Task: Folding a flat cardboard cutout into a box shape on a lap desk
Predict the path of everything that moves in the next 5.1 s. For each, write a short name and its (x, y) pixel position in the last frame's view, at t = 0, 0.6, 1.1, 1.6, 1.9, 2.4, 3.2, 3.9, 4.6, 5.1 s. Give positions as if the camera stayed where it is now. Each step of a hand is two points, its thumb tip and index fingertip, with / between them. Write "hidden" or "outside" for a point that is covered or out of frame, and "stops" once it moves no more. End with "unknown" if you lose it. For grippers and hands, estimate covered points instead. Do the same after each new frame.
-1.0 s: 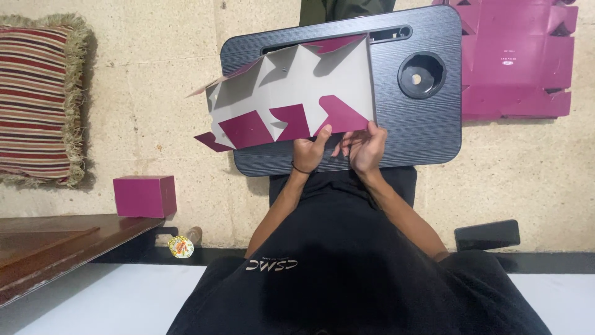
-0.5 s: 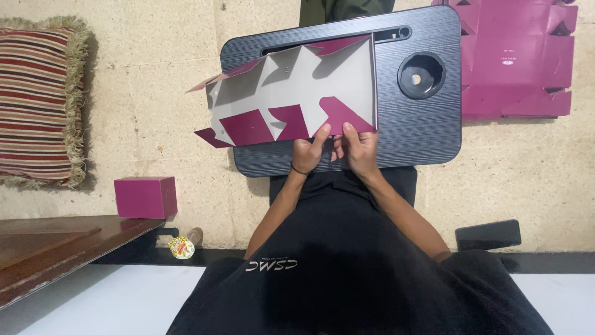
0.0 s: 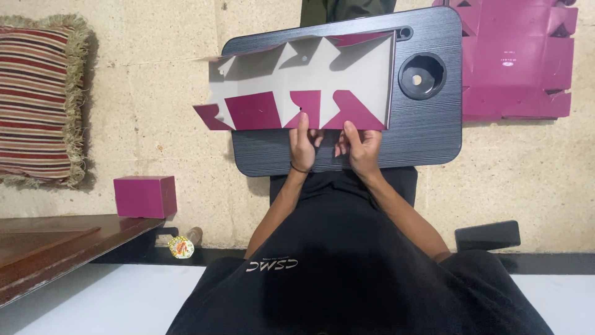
magenta and white cardboard box cutout: (299, 85) (321, 90) (339, 88) (349, 90) (356, 92) (362, 91) (376, 97) (393, 108) (393, 111) (350, 70)
left hand: (302, 121)/(318, 136) (321, 123)/(327, 145) (316, 123)/(326, 144) (318, 120)/(327, 141) (315, 122)/(325, 141) (327, 118)/(335, 137) (324, 127)/(333, 141) (316, 119)/(316, 104) (261, 124)/(306, 110) (278, 121)/(282, 129)
right hand: (346, 123)/(340, 137) (334, 128)/(334, 143) (338, 128)/(337, 140) (331, 128)/(333, 144) (334, 129)/(335, 143) (335, 127)/(335, 141) (336, 129)/(338, 139) (323, 135)/(331, 130) (333, 160)/(337, 148) (343, 153)/(342, 140)

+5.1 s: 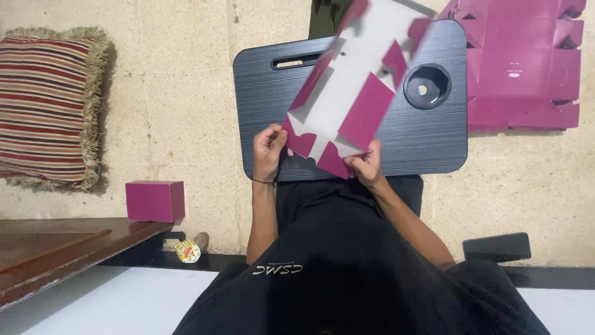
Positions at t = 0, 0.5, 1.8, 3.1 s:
magenta and white cardboard box cutout: (355, 82) (294, 107) (281, 125) (301, 113)
left hand: (285, 130)/(289, 137) (329, 179)/(321, 173) (337, 133)/(339, 162) (329, 133)/(336, 144)
right hand: (349, 161)/(348, 149) (360, 126)/(360, 131) (347, 129)/(349, 151) (339, 135)/(342, 142)

